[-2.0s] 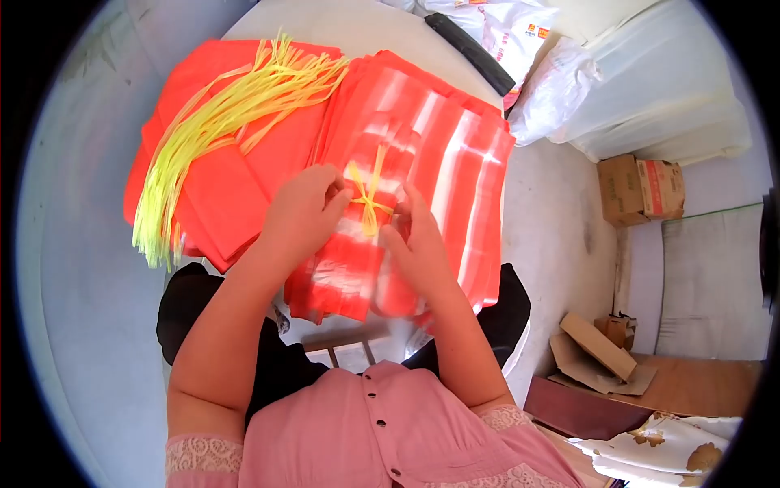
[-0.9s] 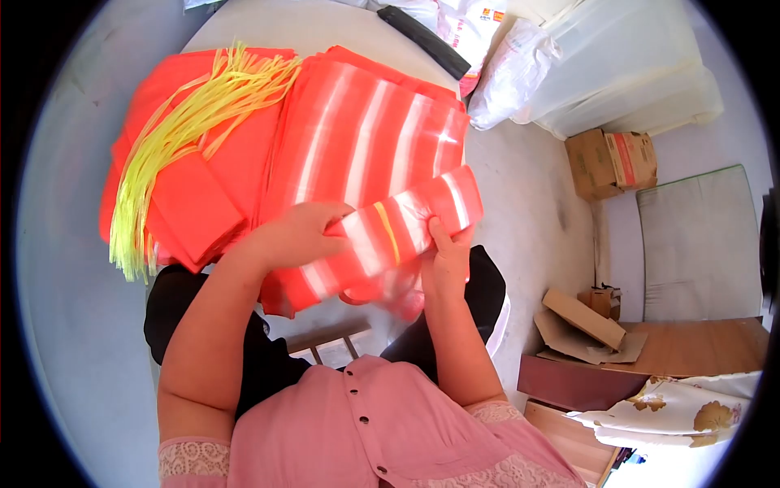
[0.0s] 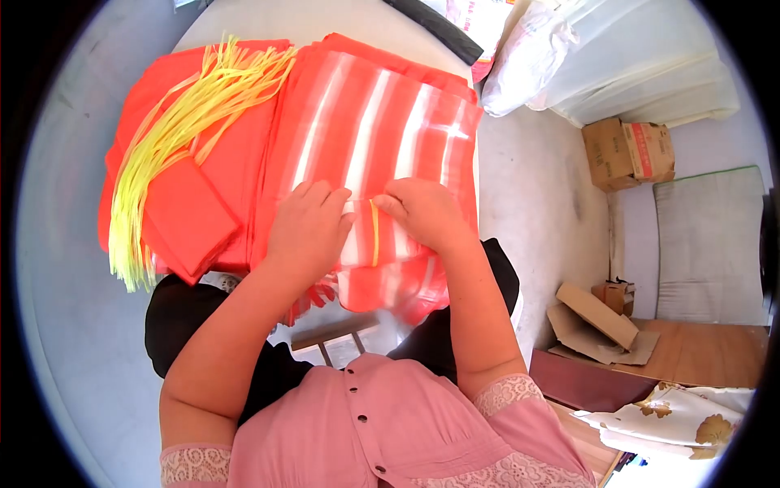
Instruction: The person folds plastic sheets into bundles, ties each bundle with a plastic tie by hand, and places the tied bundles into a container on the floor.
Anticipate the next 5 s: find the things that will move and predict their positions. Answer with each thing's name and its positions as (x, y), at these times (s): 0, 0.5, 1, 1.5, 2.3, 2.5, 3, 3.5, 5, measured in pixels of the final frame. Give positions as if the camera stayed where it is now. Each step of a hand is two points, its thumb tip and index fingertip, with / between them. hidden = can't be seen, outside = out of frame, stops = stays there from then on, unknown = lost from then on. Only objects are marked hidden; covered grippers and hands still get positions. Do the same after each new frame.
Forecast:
red and white striped bundle with yellow tie: (372, 233) (373, 231) (374, 235) (372, 234) (375, 233) (375, 231) (374, 230) (371, 227) (468, 311)
left hand: (346, 216)/(346, 195) (329, 209)/(326, 202) (347, 271)/(370, 221) (345, 268)/(366, 220) (326, 275)/(335, 212) (323, 275)/(328, 210) (319, 265)/(312, 203) (297, 259)/(284, 203) (400, 355)/(415, 334)
right hand: (377, 197)/(396, 206) (397, 186)/(413, 192) (377, 259)/(383, 241) (382, 262)/(378, 237) (394, 251)/(411, 200) (408, 238)/(428, 197) (414, 228)/(436, 194) (426, 220)/(443, 189) (477, 333)/(475, 297)

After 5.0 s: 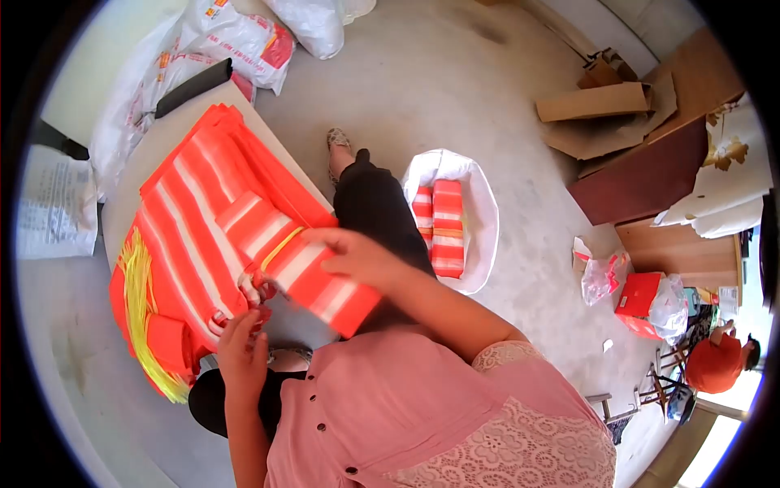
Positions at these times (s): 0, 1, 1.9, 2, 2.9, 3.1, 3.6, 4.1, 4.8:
red and white striped bundle with yellow tie: (292, 260) (437, 214) (426, 210) stops
left hand: (261, 336)/(255, 314) (226, 289)/(210, 264) unknown
right hand: (321, 269)/(302, 239) (441, 243)/(441, 224) (419, 259)/(427, 235) (422, 258)/(430, 234) (433, 255)/(432, 235) (432, 251)/(433, 230) (431, 232)/(425, 218) (421, 225)/(417, 208) (412, 263)/(411, 262)

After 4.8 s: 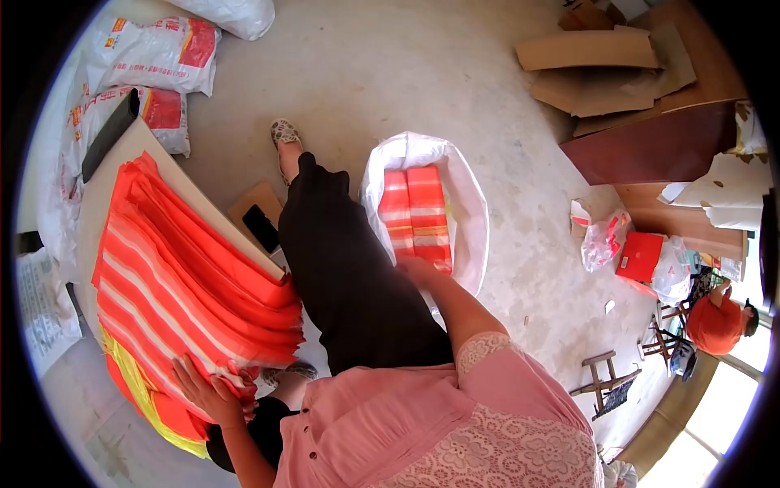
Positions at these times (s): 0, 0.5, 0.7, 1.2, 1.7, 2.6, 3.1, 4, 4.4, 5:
red and white striped plastic sheets: (155, 295) (155, 295) (155, 295) (155, 295) (155, 295) (155, 295) (155, 295) (160, 332) (155, 335) (154, 329)
right hand: (395, 273)/(394, 269) (389, 273)/(387, 271) (391, 273)/(392, 270) (431, 217)/(433, 207) (430, 210)/(430, 203) (190, 356)/(158, 333) (180, 336)/(153, 310) (189, 383)/(183, 379) (179, 387)/(178, 381) (175, 366)/(176, 368)

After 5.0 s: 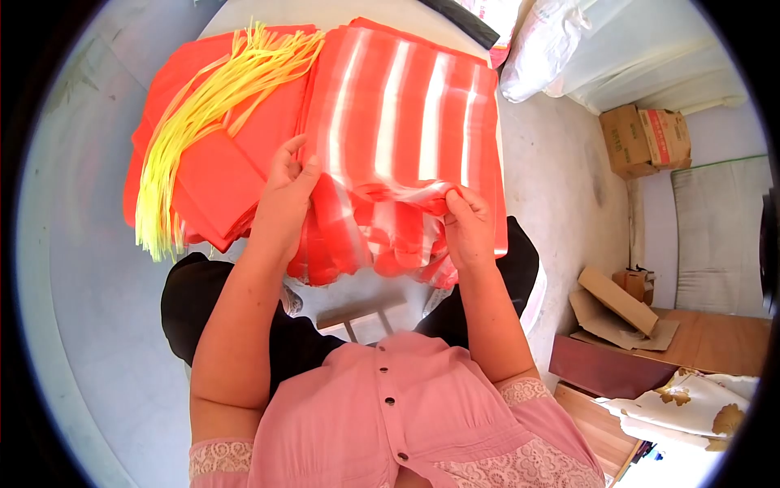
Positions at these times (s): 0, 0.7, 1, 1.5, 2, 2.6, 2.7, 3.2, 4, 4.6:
red and white striped plastic sheets: (400, 134) (395, 154) (392, 159) (393, 144) (400, 141) (400, 139) (400, 138) (400, 138) (413, 142) (411, 141)
left hand: (317, 156)/(311, 142) (313, 246)/(312, 192) (303, 252)/(305, 202) (310, 209)/(317, 207) (330, 194)/(310, 190) (380, 229)/(401, 217) (376, 228)/(397, 217) (377, 234)/(396, 216) (383, 212)/(390, 207) (377, 239)/(408, 229)
right hand: (448, 191)/(429, 188) (377, 255)/(368, 237) (325, 282)/(306, 279) (360, 228)/(361, 200) (415, 210)/(416, 191) (423, 218)/(421, 197) (432, 235)/(427, 211) (414, 233)/(409, 225) (488, 219)/(498, 191) (480, 271)/(493, 227)

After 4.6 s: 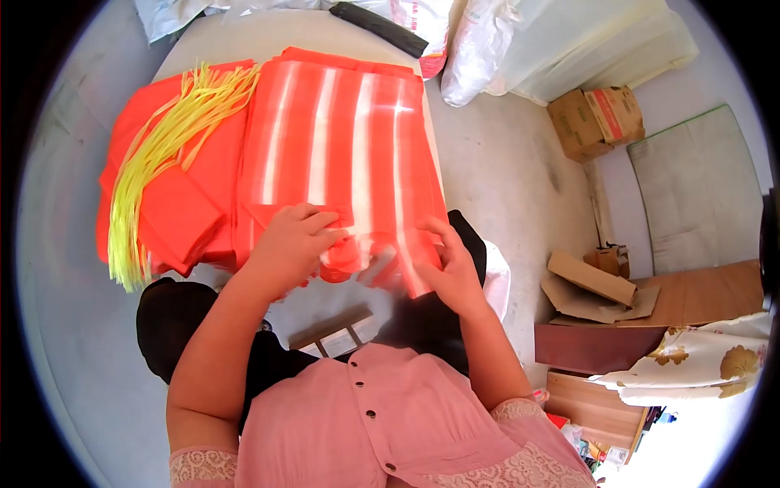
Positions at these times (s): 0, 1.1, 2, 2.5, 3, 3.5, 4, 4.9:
left hand: (315, 245)/(342, 231) (314, 249)/(324, 240) (330, 212)/(326, 205) (313, 232)/(325, 204) (284, 219)/(292, 198) (262, 215)/(253, 221) (257, 203)/(250, 218) (245, 237)/(257, 206)
right hand: (419, 261)/(424, 218) (341, 212)/(334, 188) (352, 240)/(344, 222) (358, 229)/(346, 209) (360, 212)/(354, 202) (361, 199)/(380, 201) (404, 213)/(406, 191) (412, 230)/(399, 203)

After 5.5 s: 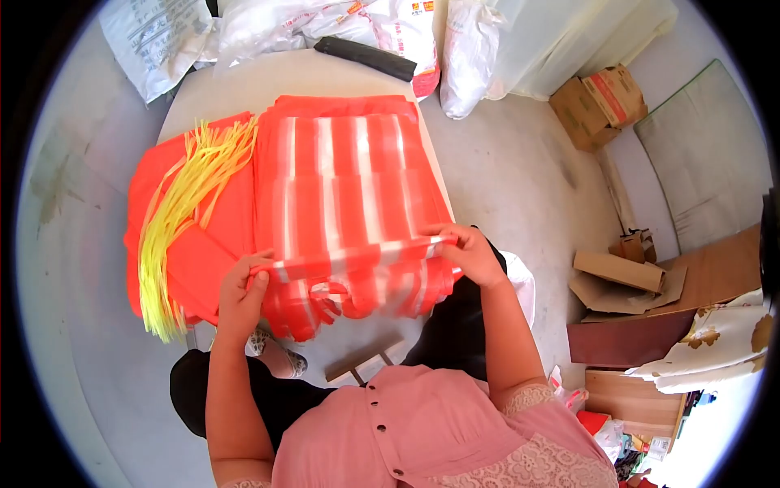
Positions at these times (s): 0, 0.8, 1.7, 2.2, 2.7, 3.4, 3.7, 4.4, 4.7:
red and white striped plastic sheets: (349, 201) (345, 212) (341, 232) (337, 225) (335, 218) (344, 209) (317, 231) stops
left hand: (264, 271)/(267, 267) (266, 238)/(262, 247) (296, 282)/(300, 237) (274, 244)/(255, 212) (315, 242)/(324, 202) (290, 255)/(284, 239) (279, 265)/(272, 240) (276, 277)/(284, 242) (276, 278)/(284, 243)
right hand: (437, 247)/(427, 239) (417, 224)/(411, 213) (393, 264)/(381, 214) (415, 218)/(412, 193) (354, 236)/(337, 202) (423, 171)/(420, 147) (341, 270)/(330, 249) (338, 227)/(334, 206) (368, 204)/(379, 186)

